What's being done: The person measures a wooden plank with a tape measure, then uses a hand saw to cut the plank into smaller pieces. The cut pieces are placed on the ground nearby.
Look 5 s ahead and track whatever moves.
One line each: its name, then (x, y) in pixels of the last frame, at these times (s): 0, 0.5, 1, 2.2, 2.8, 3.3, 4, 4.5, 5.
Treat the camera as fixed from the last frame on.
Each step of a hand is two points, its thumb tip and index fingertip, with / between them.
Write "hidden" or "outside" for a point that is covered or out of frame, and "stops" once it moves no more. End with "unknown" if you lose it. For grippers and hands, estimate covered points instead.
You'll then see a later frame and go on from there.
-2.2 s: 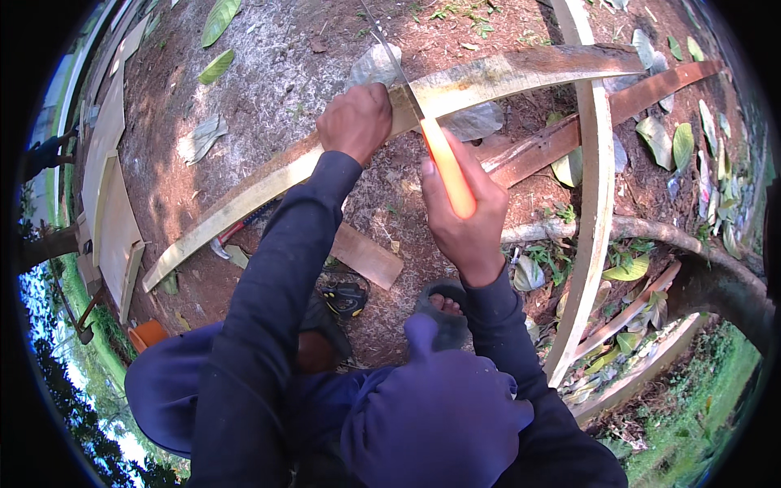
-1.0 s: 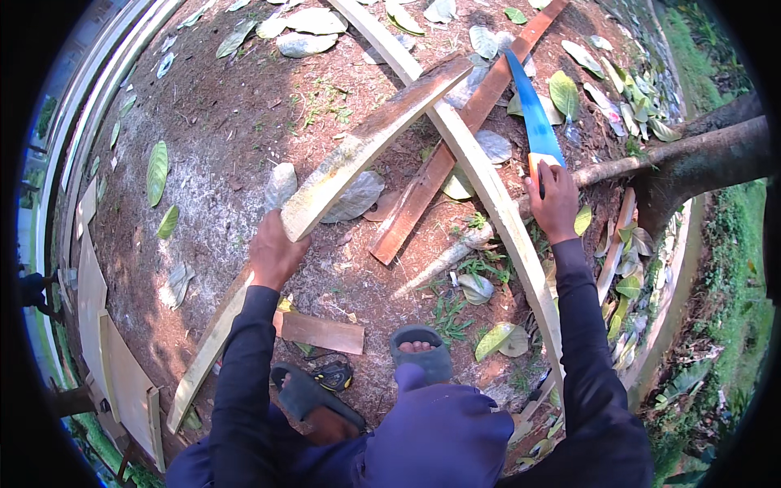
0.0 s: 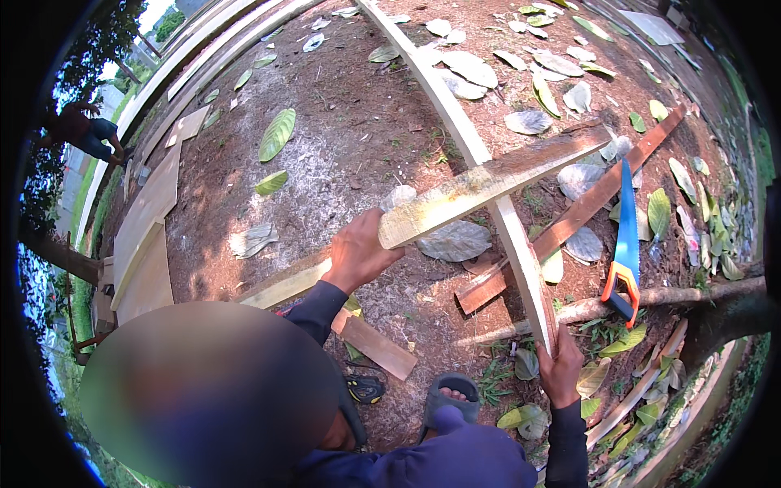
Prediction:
thick pale plank with dark end: (393, 228) (398, 234) (403, 243) (404, 235) (394, 224) (418, 204) (402, 218) (394, 216) (400, 212)
long thin pale plank: (481, 165) (421, 182) (431, 196) (416, 177) (387, 186) (390, 183) (393, 193) (390, 191) (401, 189)
long reddish-brown board: (578, 215) (578, 215) (578, 215) (578, 215) (578, 215) (578, 215) (578, 215) (578, 215) (559, 218)
left hand: (404, 250)/(380, 216) (409, 255)/(386, 222) (414, 267)/(391, 233) (410, 255)/(389, 225) (408, 245)/(384, 209) (435, 228)/(412, 185) (417, 234)/(389, 185) (411, 231)/(389, 200) (467, 313)/(450, 295)
right hand: (540, 345)/(558, 323) (508, 329)/(523, 307) (516, 352)/(537, 328) (500, 327)/(517, 313) (479, 349)/(504, 313) (497, 356)/(515, 337) (502, 364)/(524, 349) (498, 361)/(518, 349) (510, 349)/(529, 341)

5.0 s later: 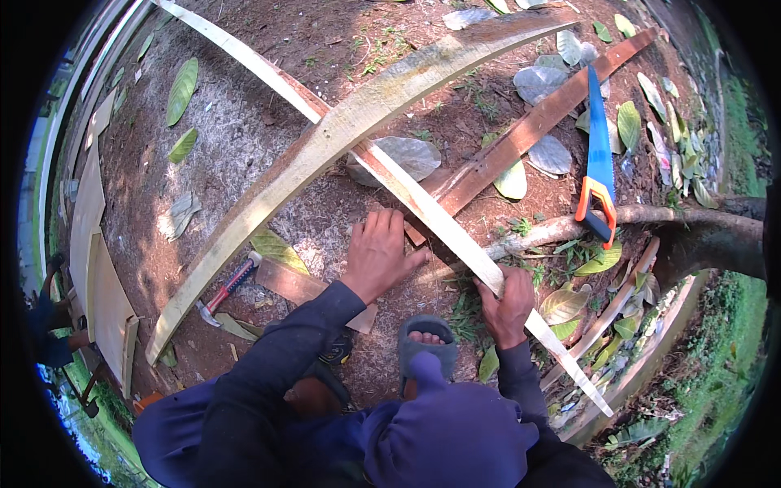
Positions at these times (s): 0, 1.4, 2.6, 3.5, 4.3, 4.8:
hand saw with orange handle: (599, 161) (599, 161) (599, 161) (627, 154) (576, 44) (424, 187)
thick pale plank with dark end: (330, 137) (330, 137) (367, 135) (333, 159) (348, 151) (344, 168)
long thin pale plank: (320, 115) (305, 129) (278, 112) stops
long reddish-brown board: (527, 129) (511, 62) stops
left hand: (425, 246)/(402, 228) (384, 236)/(371, 205) (366, 159)/(362, 94) (315, 114)/(308, 102) (354, 110)/(344, 122) (343, 129)/(338, 141)
right hand: (480, 280)/(500, 270) (457, 298)/(479, 285) (510, 279)/(528, 271) (636, 220)/(640, 212) (645, 112)/(640, 122) (473, 292)/(480, 239)

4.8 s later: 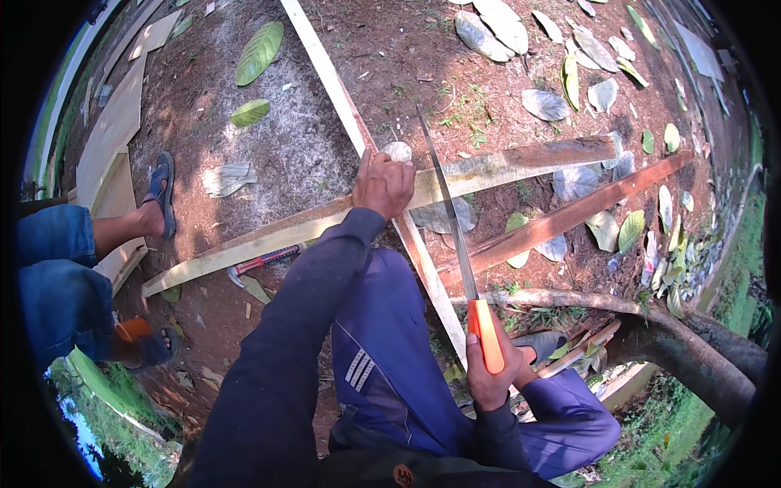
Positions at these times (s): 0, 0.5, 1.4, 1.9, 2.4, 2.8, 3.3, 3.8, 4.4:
hand saw with orange handle: (465, 262) (460, 276) (442, 204) (426, 171) (452, 238) (463, 281) (456, 264) (449, 222) (445, 230)
right hand: (471, 335)/(486, 305) (458, 332)/(475, 304) (440, 246)/(456, 220) (427, 208)/(440, 182) (452, 294)/(467, 266) (464, 353)/(480, 325) (449, 316)/(466, 289) (442, 265)/(458, 239) (446, 270)/(458, 246)

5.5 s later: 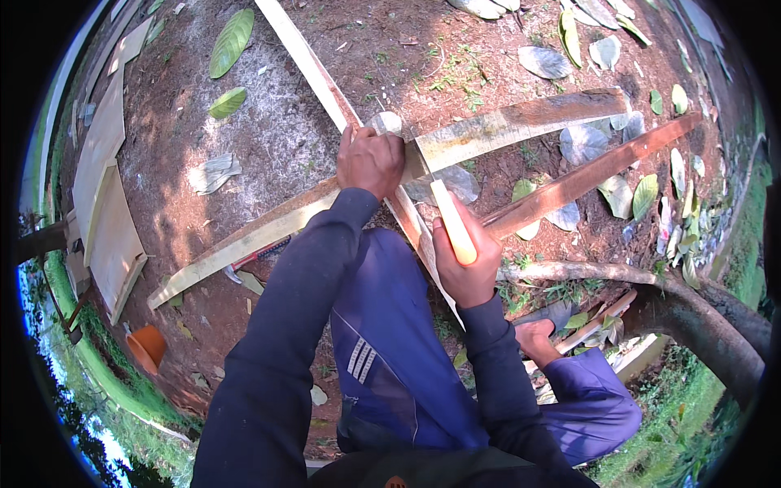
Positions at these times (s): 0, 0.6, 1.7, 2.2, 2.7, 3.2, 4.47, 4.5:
hand saw with orange handle: (433, 177) (435, 186) (425, 173) (426, 162) (419, 158) (410, 157) (428, 176) (437, 204)
left hand: (394, 152)/(390, 152) (393, 146)/(388, 152) (393, 144)/(386, 150) (394, 147)/(389, 150) (396, 148)/(390, 155) (398, 135)/(386, 135) (365, 151)/(351, 161) (365, 150)/(351, 161)
right hand: (443, 238)/(456, 205) (444, 244)/(454, 208) (437, 229)/(447, 190) (436, 216)/(447, 178) (433, 219)/(443, 182) (416, 199)/(427, 178) (436, 224)/(444, 234) (447, 259)/(455, 267)

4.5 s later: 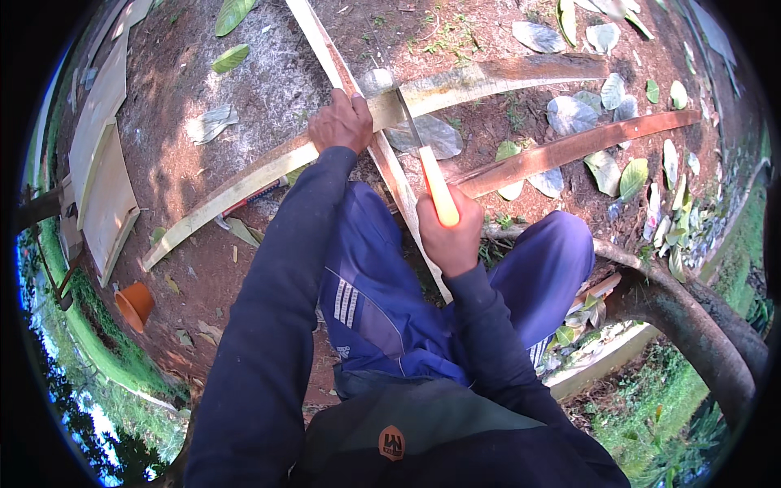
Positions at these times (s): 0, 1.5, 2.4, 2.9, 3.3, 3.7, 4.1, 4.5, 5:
hand saw with orange handle: (420, 142) (404, 72) (442, 214) (444, 222) (425, 161) (412, 115) (437, 173) (441, 227) (439, 207)
right hand: (427, 194)/(434, 203) (409, 131)/(416, 140) (454, 294)/(458, 293) (454, 301)/(458, 302) (432, 221)/(442, 230) (419, 157)/(423, 165) (438, 225)/(443, 230) (450, 296)/(453, 288) (447, 270)/(451, 271)

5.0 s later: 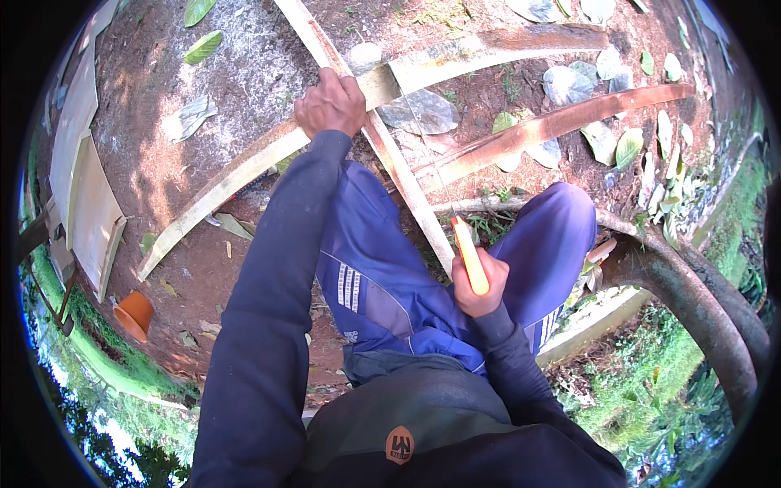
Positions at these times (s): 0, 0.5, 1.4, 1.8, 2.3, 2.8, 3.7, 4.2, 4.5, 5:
hand saw with orange handle: (442, 185) (439, 170) (393, 62) (412, 97) (427, 126) (443, 168) (450, 203) (450, 197) (403, 67) (407, 72)
left hand: (345, 77)/(335, 86) (345, 76)/(334, 85) (341, 75)/(329, 83) (344, 74)/(333, 82) (350, 78)/(340, 86) (347, 78)/(338, 86) (337, 75)/(330, 82) (337, 68)/(329, 75) (345, 63)/(334, 69) (346, 64)/(336, 73)
right hand: (454, 251)/(458, 252) (446, 224)/(451, 225) (400, 132)/(409, 129) (418, 152)/(424, 154) (435, 181)/(439, 184) (453, 224)/(455, 221) (462, 260)/(464, 249) (464, 259)/(466, 258) (406, 104)/(417, 115) (418, 125)/(422, 135)

